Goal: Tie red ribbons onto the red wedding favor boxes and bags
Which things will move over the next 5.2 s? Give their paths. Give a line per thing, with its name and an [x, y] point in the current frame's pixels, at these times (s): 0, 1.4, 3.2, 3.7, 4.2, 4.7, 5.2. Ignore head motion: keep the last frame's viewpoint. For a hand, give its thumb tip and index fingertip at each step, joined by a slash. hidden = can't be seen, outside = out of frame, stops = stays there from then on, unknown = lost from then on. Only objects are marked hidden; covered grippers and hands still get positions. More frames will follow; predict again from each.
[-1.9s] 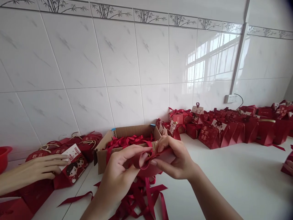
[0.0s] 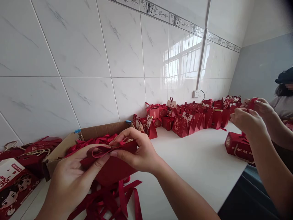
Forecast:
red favor box with loop handle: [114, 165] [108, 169] [102, 172] [109, 167] [117, 166] [115, 172] [117, 180]
left hand: [111, 154]/[107, 148] [107, 160]/[113, 154] unknown
right hand: [108, 159]/[117, 146] [115, 157]/[124, 159] [111, 157]/[106, 155] [114, 156]/[113, 156] [113, 155]/[114, 152] [114, 151]/[112, 151] [113, 159]/[114, 153]

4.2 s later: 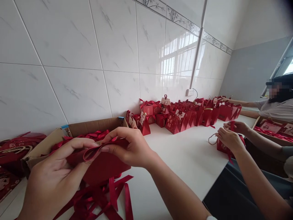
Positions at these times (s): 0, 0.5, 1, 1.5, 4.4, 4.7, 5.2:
red favor box with loop handle: [104, 163] [99, 170] [95, 179] [93, 190] [115, 132] [108, 132] [108, 132]
favor box with cartoon wedding couple: [7, 183] [7, 183] [7, 183] [7, 183] outside outside [65, 183]
left hand: [96, 150]/[93, 146] [101, 148]/[95, 144] [98, 149]/[97, 143] [98, 148]/[94, 147] outside outside [69, 160]/[52, 140]
right hand: [100, 152]/[101, 148] [102, 148]/[100, 148] [100, 156]/[101, 150] [89, 171]/[97, 157] [118, 141]/[116, 138] [119, 133]/[118, 128] [91, 153]/[94, 140]

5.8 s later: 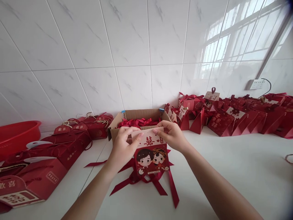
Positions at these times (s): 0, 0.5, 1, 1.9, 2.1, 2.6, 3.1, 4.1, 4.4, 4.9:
favor box with cartoon wedding couple: [151, 153] [124, 171] [119, 182] [111, 189] [110, 190] [109, 188] [109, 190] [109, 189] [112, 184] [130, 139]
left hand: [143, 134]/[141, 132] [133, 141]/[128, 146] [131, 149]/[124, 154] [125, 159]/[119, 160] [125, 159]/[119, 160] [125, 158]/[121, 160] [125, 157]/[120, 159] [125, 157]/[120, 158] [127, 153]/[120, 155] [123, 126]/[120, 131]
right hand: [153, 130]/[157, 133] [158, 129]/[155, 123] [159, 139]/[155, 141] [132, 141]/[124, 134] [145, 143]/[144, 141] [140, 120]/[138, 118] [148, 135]/[149, 134] [164, 115]/[164, 120] [165, 119]/[168, 125] [168, 117]/[168, 104]

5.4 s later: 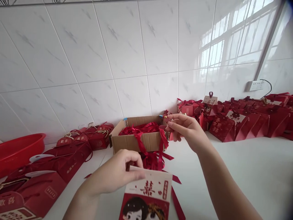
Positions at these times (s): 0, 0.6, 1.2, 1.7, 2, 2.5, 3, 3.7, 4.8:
favor box with cartoon wedding couple: [147, 199] [146, 156] [147, 189] [141, 192] [141, 192] [141, 192] [141, 192] [153, 155] [146, 152]
short red handle strap with gold stud: [167, 119] [167, 119] [159, 138] [139, 149] [140, 156] [141, 157] [154, 148] [174, 123] [155, 136]
left hand: [146, 173]/[138, 174] [142, 143]/[139, 148] [146, 169]/[143, 162] [135, 155]/[139, 149] [144, 158]/[143, 163] [140, 155]/[142, 163] [144, 158]/[144, 154] [150, 141]/[141, 126] [143, 137]/[143, 140]
right hand: [168, 122]/[166, 120] [171, 123]/[169, 117] [165, 139]/[164, 134] [157, 155]/[155, 161] [157, 155]/[149, 170] [155, 156]/[145, 167] [158, 144]/[153, 149] [176, 121]/[177, 121] [158, 134]/[153, 137]

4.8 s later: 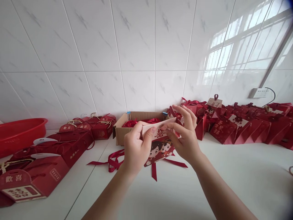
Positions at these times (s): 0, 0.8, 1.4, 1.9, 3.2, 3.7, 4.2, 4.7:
favor box with cartoon wedding couple: [158, 142] [168, 141] [166, 182] [167, 154] [179, 134] [179, 136] [180, 133] [174, 134]
short red handle strap with gold stud: [165, 128] [166, 135] [158, 163] [152, 136] [159, 151] [155, 152] [163, 157] [169, 159]
left hand: [154, 128]/[154, 131] [161, 136]/[162, 139] [157, 142]/[164, 140] [140, 131]/[146, 132] [159, 149]/[167, 146] [153, 144]/[163, 149] [156, 150]/[170, 150] [156, 146]/[173, 150]
right hand: [169, 127]/[162, 129] [169, 131]/[184, 105] [155, 182]/[156, 118] [162, 153]/[172, 108] [169, 149]/[183, 144] [169, 150]/[183, 146] [172, 146]/[174, 134] [177, 144]/[167, 140]

